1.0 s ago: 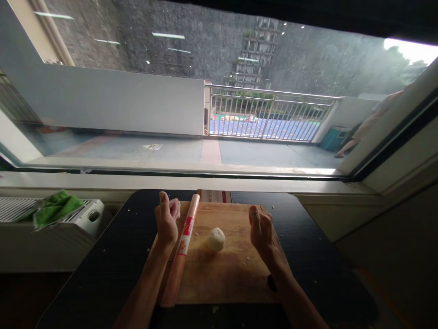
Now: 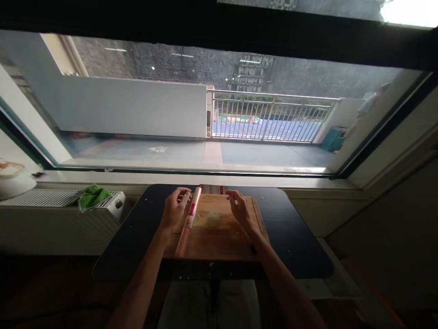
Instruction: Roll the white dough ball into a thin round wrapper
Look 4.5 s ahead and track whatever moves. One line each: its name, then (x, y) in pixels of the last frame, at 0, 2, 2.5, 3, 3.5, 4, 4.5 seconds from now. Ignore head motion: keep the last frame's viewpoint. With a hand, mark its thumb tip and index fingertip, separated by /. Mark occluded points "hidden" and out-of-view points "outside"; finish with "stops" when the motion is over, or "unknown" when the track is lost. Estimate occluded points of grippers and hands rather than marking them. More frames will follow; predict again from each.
right hand: (231, 196)/(226, 195) (207, 199)/(205, 192) (202, 207)/(203, 191) unknown

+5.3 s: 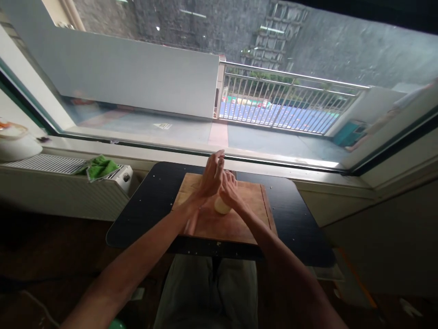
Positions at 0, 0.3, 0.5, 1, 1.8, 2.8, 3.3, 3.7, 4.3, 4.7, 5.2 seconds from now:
left hand: (220, 162)/(224, 153) (215, 155)/(219, 147) (214, 159)/(212, 144) (218, 159)/(213, 138) (223, 152)/(221, 132) (240, 199)/(243, 184) unknown
right hand: (219, 180)/(217, 171) (209, 189)/(207, 176) (209, 188)/(206, 177) (215, 191)/(211, 177) (206, 193)/(205, 178) (228, 177)/(229, 169) (203, 186)/(207, 172) (205, 183)/(210, 168) (223, 179)/(224, 172) (219, 187)/(219, 175) (219, 187)/(218, 178)

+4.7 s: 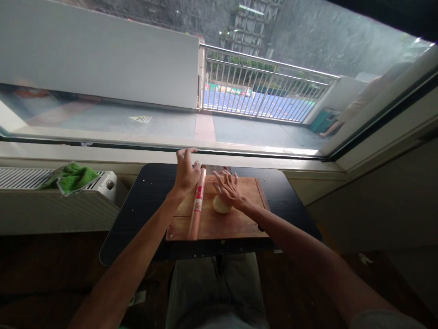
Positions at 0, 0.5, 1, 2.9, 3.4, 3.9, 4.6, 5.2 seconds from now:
left hand: (195, 162)/(197, 151) (200, 161)/(203, 149) (227, 177)/(227, 170) (193, 149)/(198, 162) (226, 163)/(225, 166) (234, 183)/(232, 192) (214, 168)/(206, 178) (215, 167)/(211, 176)
right hand: (214, 183)/(213, 172) (214, 183)/(212, 174) (250, 175)/(245, 172) (209, 199)/(212, 201) (241, 182)/(251, 187) (244, 181)/(248, 191) (201, 185)/(204, 167) (204, 182)/(207, 169)

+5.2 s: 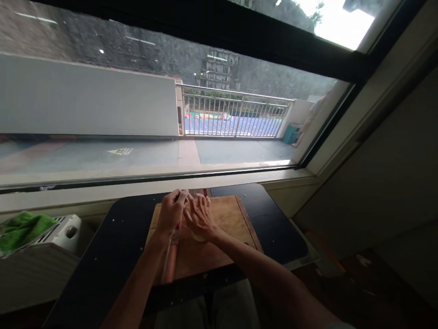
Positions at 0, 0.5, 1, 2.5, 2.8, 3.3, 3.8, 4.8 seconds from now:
wooden rolling pin with red label: (174, 239) (174, 239) (174, 239) (199, 232) (197, 227) (196, 225) (192, 216) (197, 232)
left hand: (188, 190)/(185, 200) (219, 206)/(214, 197) (224, 214)/(218, 201) (191, 226)/(192, 224) (180, 216)/(179, 215) (182, 210)/(184, 201) (180, 201)/(181, 193) (184, 222)/(185, 211)
right hand: (182, 207)/(184, 192) (228, 185)/(224, 179) (229, 186)/(227, 179) (218, 216)/(210, 210) (210, 214)/(203, 197) (206, 210)/(207, 194) unknown

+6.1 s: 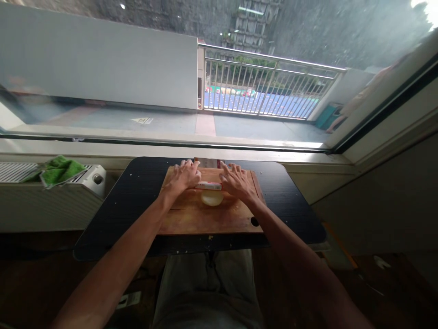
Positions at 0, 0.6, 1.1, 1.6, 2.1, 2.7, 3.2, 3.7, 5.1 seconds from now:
wooden rolling pin with red label: (207, 186) (206, 191) (204, 200) (203, 196) (203, 193) (206, 191) (207, 184) (206, 190) (226, 174)
left hand: (198, 171)/(199, 164) (195, 181)/(198, 167) (194, 190)/(197, 178) (194, 187)/(195, 179) (194, 184)/(195, 178) (195, 181)/(196, 174) (196, 172)/(195, 166) (198, 182)/(200, 175) (215, 180)/(212, 173)
right hand: (222, 175)/(220, 161) (223, 185)/(223, 171) (221, 192)/(222, 179) (217, 191)/(222, 181) (218, 190)/(221, 183) (223, 185)/(220, 173) (223, 173)/(221, 166) (222, 181)/(221, 174) (238, 188)/(232, 178)

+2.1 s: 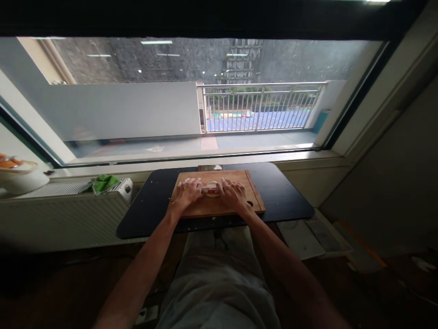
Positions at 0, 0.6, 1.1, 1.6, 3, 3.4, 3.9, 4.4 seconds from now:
wooden rolling pin with red label: (207, 191) (209, 190) (210, 185) (209, 190) (223, 172) stops
left hand: (200, 185)/(200, 182) (200, 182)/(200, 178) (200, 176)/(200, 173) (203, 183)/(204, 179) (216, 180)/(213, 176) (217, 181)/(215, 177) (217, 185)/(213, 183) (214, 183)/(211, 182)
right hand: (218, 186)/(221, 182) (223, 183)/(220, 175) (222, 174)/(220, 171) (221, 180)/(221, 176) (233, 181)/(228, 175) stops

